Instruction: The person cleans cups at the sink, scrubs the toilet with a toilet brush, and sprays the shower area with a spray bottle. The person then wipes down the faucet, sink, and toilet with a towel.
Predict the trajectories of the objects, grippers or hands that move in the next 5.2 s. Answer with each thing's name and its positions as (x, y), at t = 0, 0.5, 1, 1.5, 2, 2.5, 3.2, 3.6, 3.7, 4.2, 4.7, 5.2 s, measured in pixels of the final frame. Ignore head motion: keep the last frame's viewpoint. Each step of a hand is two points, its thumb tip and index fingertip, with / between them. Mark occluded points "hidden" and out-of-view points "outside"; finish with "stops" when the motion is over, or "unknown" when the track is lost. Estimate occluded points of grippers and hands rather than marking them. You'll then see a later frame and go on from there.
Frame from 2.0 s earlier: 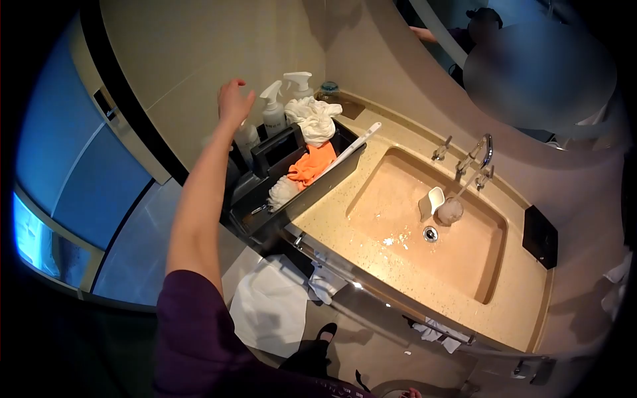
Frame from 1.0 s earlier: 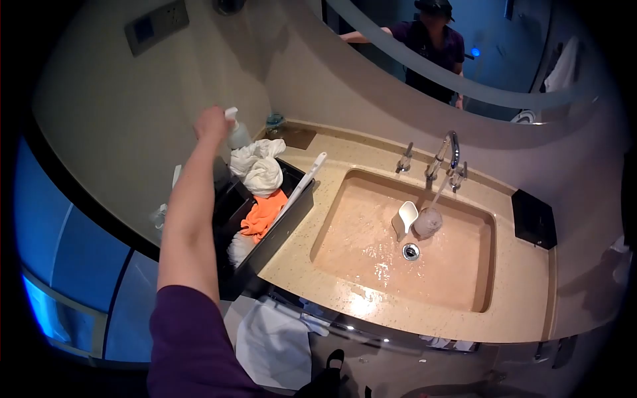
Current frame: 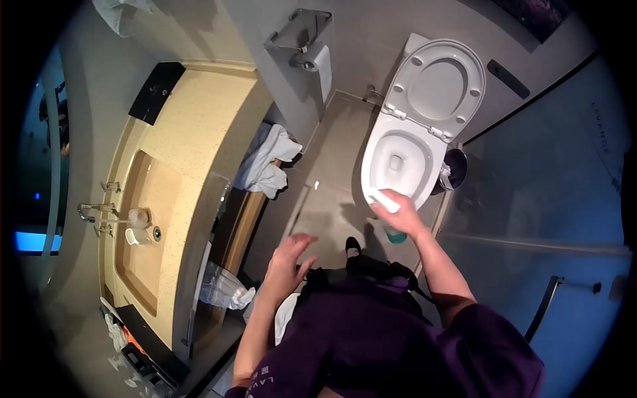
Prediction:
spray bottle with green liquid: (391, 221) (416, 241) (411, 236) (413, 234) (414, 233) (413, 233) (410, 232) (406, 234) (398, 233) (127, 250) (81, 303) (119, 339)
crumpled white cloth bundle: (114, 331) (114, 331) (114, 331) (114, 331) (114, 331) (114, 331) (114, 331) (114, 331) (114, 331) (117, 335) (93, 351) (103, 372)
left hand: (313, 259)/(310, 241) (297, 290)/(295, 280) (289, 314)/(284, 307) (289, 318)/(285, 311) (291, 324)/(286, 317) (289, 329)/(284, 323) (270, 344)/(267, 340) (224, 360)/(223, 355) (196, 365)/(192, 359) (119, 339)/(104, 338) (88, 370)/(89, 374) (97, 381)/(95, 386)
right hand: (375, 209)/(374, 195) (418, 202)/(422, 201) (410, 193)/(420, 193) (410, 193)/(418, 193) (411, 193)/(418, 195) (410, 193)/(419, 194) (405, 193)/(413, 195) (402, 194)/(412, 194) (388, 197)/(395, 192) (89, 259)/(88, 245) (59, 313)/(58, 306) (110, 349)/(103, 341)

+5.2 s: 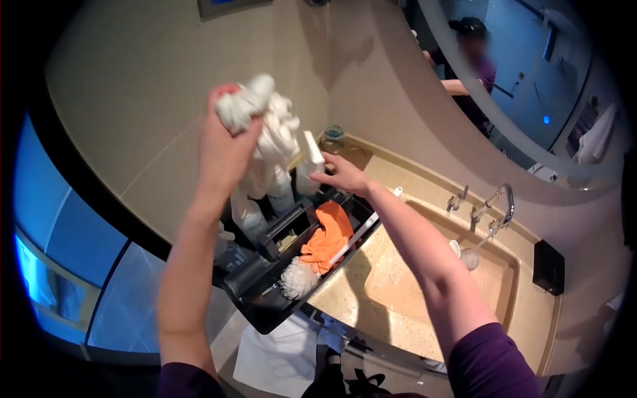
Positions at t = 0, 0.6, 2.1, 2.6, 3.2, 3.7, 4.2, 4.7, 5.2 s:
crumpled white cloth bundle: (262, 121) (294, 180) hidden hidden hidden hidden hidden hidden outside
white toilet brush: (336, 251) (460, 277) outside outside outside outside outside outside outside
small white scrap: (421, 382) (421, 382) (421, 382) (421, 382) (423, 380) outside outside hidden hidden
left hand: (262, 117)/(242, 91) (318, 222)/(329, 179) (518, 372)/(532, 365) (456, 397)/(457, 395) (420, 381)/(423, 378) outside outside outside outside
right hand: (317, 176)/(325, 153) (506, 307)/(513, 291) outside outside outside outside outside outside outside

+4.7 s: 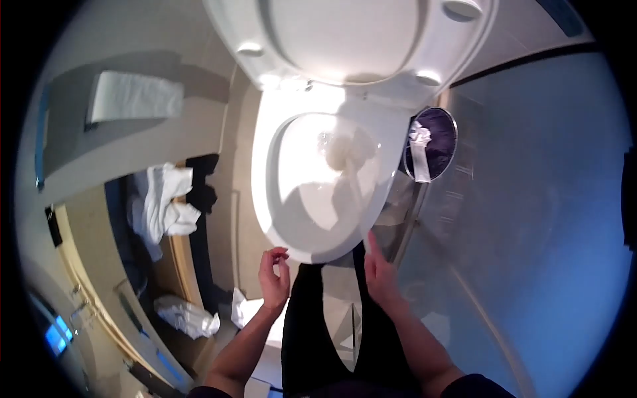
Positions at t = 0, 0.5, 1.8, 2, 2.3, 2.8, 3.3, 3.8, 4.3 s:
white toilet brush: (351, 184) (315, 229) (268, 161) (246, 198) (292, 290) (318, 223) outside (372, 143) (341, 122)
left hand: (287, 261)/(289, 254) (315, 345)/(301, 328) (302, 346)/(294, 330) (302, 347)/(294, 330) (304, 347)/(296, 331) (305, 344)/(298, 329) (307, 343)/(298, 328) (302, 327)/(293, 315) unknown
right hand: (366, 257)/(369, 237) (346, 261)/(342, 244) (297, 214)/(294, 188) (286, 246)/(275, 222) (330, 327)/(321, 313) (340, 275)/(345, 255) (231, 185)/(223, 128) (422, 204)/(399, 176) (390, 186)/(377, 158)

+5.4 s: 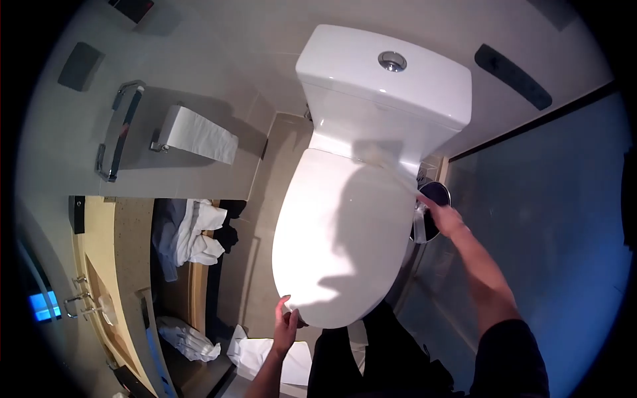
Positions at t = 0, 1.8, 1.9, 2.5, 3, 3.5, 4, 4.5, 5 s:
white toilet brush: (393, 171) (353, 279) (341, 273) (145, 354) outside (141, 396) stops
white toilet lid: (340, 239) (327, 150) stops
left hand: (296, 312)/(289, 298) (278, 380)/(284, 377) (275, 383)/(279, 381) outside/(163, 391) outside (106, 384)/(108, 382) (114, 319)/(112, 318) (110, 313)/(111, 311) (111, 331)/(109, 327)
right hand: (433, 212)/(421, 195) (355, 304)/(352, 291) (339, 306)/(335, 288) outside/(154, 392) (132, 377)/(133, 375) (104, 330)/(107, 327) (106, 311)/(102, 307) (77, 296)/(73, 290) unknown

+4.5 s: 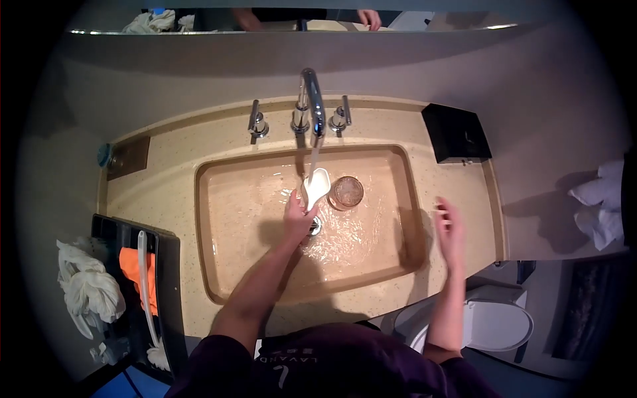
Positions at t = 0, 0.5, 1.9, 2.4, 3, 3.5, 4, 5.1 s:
clear drinking glass: (345, 193) (345, 193) (345, 193) (345, 194) (383, 255) (434, 301) hidden hidden
white hand towel: (600, 204) (600, 204) hidden hidden hidden hidden (481, 330) (384, 319)
left hand: (318, 208)/(297, 192) (322, 246)/(318, 232) (486, 320)/(495, 305) (350, 212)/(343, 195) (365, 270)/(385, 269) (415, 303)/(414, 293) (420, 385)/(423, 360) (425, 327)/(419, 322)

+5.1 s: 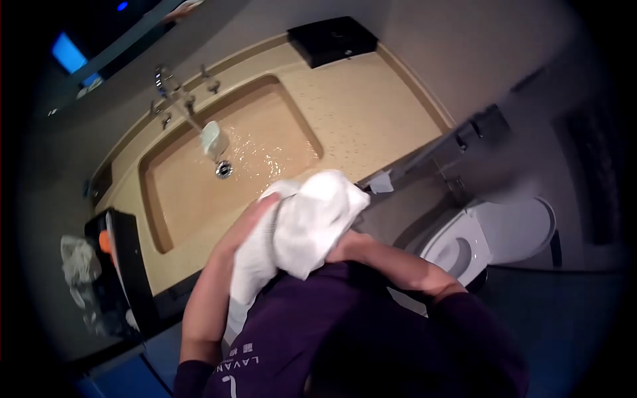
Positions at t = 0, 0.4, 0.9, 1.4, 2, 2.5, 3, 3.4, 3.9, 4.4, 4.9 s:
white mug: (213, 139) (213, 139) (213, 139) (213, 139) (213, 139) (213, 139) (213, 139) (213, 136) (190, 150) (168, 192) (176, 194)
clear drinking glass: hidden (283, 213) (221, 261) (194, 268) (95, 222) (90, 174) (97, 167) (92, 177) stops
white hand towel: (299, 227) (300, 236) (269, 255) (232, 248) (216, 239) (271, 158) (273, 179) (328, 140) (268, 150) (224, 157) (216, 186)
left hand: (277, 194)/(291, 200) (270, 226)/(260, 193) (186, 253)/(203, 253) (207, 289)/(172, 258) (97, 225)/(79, 221) (92, 170)/(80, 168) (103, 157)/(92, 156) (215, 152)/(218, 152) (182, 146)/(181, 148) (176, 164)/(170, 165) (177, 159)/(170, 159)
right hand: (308, 247)/(296, 228) (296, 245)/(284, 224) (253, 273)/(235, 242) (217, 235)/(205, 244) (239, 245)/(229, 224) (263, 166)/(279, 133) (272, 193)/(283, 166) (314, 150)/(326, 140) (238, 114)/(247, 103) (204, 144)/(217, 127) (191, 184)/(193, 180)

